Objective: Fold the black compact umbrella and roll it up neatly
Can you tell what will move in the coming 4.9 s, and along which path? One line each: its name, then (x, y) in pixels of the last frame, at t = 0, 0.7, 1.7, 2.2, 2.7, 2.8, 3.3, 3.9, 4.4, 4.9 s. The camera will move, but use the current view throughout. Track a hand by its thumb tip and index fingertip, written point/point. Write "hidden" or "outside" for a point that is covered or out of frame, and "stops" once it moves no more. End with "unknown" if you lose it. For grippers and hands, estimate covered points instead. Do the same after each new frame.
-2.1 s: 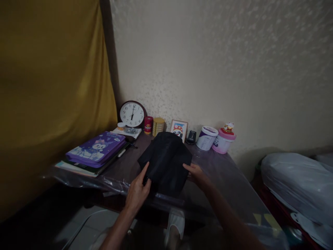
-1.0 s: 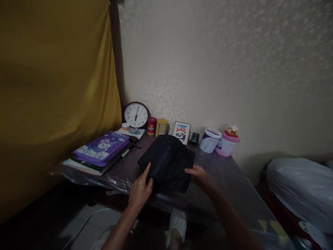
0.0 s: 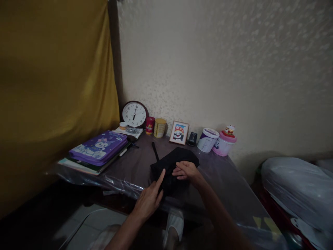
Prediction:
black compact umbrella: (172, 169) (175, 171) (179, 171) (172, 160) (169, 160) (169, 160) (168, 163) (170, 165) (172, 168) (176, 171)
left hand: (161, 191)/(163, 170) (162, 193)/(170, 179) (160, 188)/(165, 172) (153, 178)/(154, 164) (151, 177)/(150, 163) (151, 176)/(149, 163) (152, 178)/(152, 164) (161, 188)/(162, 170) (166, 189)/(159, 171) (166, 191)/(170, 177)
right hand: (175, 162)/(177, 167) (177, 164)/(176, 163) (200, 152)/(199, 151) (195, 158)/(192, 158) (186, 165)/(183, 165) (186, 165)/(184, 166) (187, 160)/(188, 162) (176, 158)/(182, 162) (176, 161)/(175, 161) (180, 160)/(178, 159)

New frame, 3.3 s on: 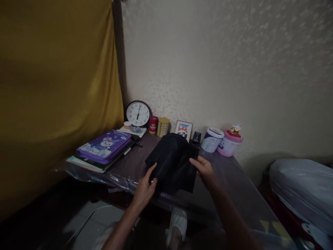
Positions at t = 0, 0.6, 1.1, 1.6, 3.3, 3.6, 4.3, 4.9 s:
black compact umbrella: (171, 162) (174, 165) (176, 168) (180, 171) (171, 161) (169, 159) (172, 163) (171, 165)
left hand: (155, 177)/(156, 164) (164, 187)/(166, 170) (170, 188)/(163, 170) (170, 191)/(173, 177) (156, 174)/(154, 163) (156, 173)/(153, 163) (161, 178)/(161, 167) (169, 187)/(164, 170)
right hand: (191, 160)/(192, 162) (180, 158)/(186, 162) (180, 161)/(178, 161) (184, 160)/(182, 159) (193, 164)/(189, 165) (191, 162)/(190, 165) (188, 156)/(193, 162) (179, 155)/(182, 160)

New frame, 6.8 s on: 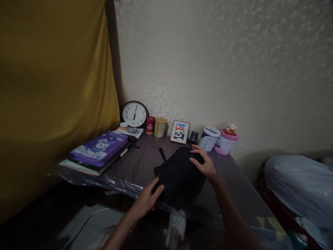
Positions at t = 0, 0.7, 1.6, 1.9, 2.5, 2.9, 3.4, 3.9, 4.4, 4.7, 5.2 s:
black compact umbrella: (180, 174) (182, 181) (182, 182) (180, 181) (170, 164) (170, 163) (170, 164) (168, 163) (166, 164) (168, 166) (169, 167)
left hand: (163, 186)/(162, 177) (165, 193)/(163, 182) (168, 201)/(167, 177) (166, 195)/(166, 176) (155, 178)/(153, 165) (154, 177)/(151, 164) (153, 176)/(151, 164) (150, 174)/(147, 162) (154, 178)/(153, 166) (162, 186)/(159, 169) (157, 180)/(157, 172)
right hand: (191, 158)/(191, 153) (191, 157)/(191, 154) (192, 156)/(192, 154) (191, 154)/(191, 154) (193, 157)/(191, 161) (189, 160)/(187, 160) (186, 162)/(183, 161) (186, 163)/(184, 161) (181, 161)/(181, 161) (178, 160)/(184, 163) (186, 157)/(186, 154)

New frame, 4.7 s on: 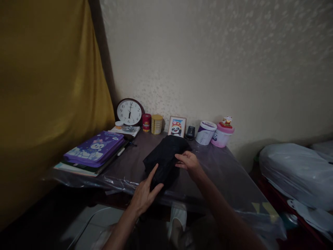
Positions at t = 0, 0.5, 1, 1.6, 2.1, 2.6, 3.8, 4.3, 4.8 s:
left hand: (161, 182)/(157, 165) (156, 176)/(156, 169) (158, 177)/(160, 174) (150, 172)/(150, 181) (148, 171)/(150, 179) (148, 171)/(151, 172) (149, 172)/(150, 167) (154, 175)/(156, 172) (155, 175)/(158, 172)
right hand: (176, 155)/(182, 158) (183, 152)/(184, 149) (192, 147)/(192, 147) (193, 151)/(191, 151) (186, 159)/(183, 159) (183, 158)/(181, 155) (175, 161)/(181, 162) (179, 151)/(184, 146) (182, 149)/(189, 141)

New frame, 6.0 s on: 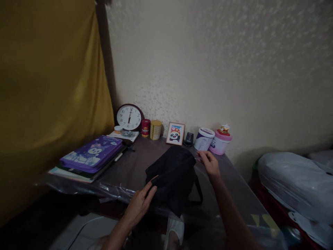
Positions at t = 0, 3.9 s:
left hand: (155, 188)/(159, 180) (175, 210)/(171, 197)

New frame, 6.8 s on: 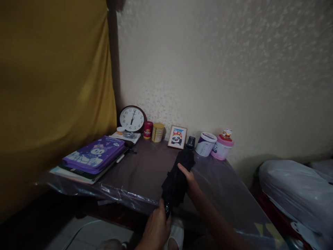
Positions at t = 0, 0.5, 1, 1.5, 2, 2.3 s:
left hand: (167, 215)/(165, 200) (180, 214)/(177, 210) (168, 214)/(164, 202) (178, 211)/(174, 205) (171, 204)/(163, 191) (173, 200)/(165, 187)
right hand: (179, 165)/(176, 166) (181, 165)/(178, 166) (175, 168)/(174, 168) (179, 167)/(177, 169) (178, 167)/(178, 167) (169, 170)/(173, 164)

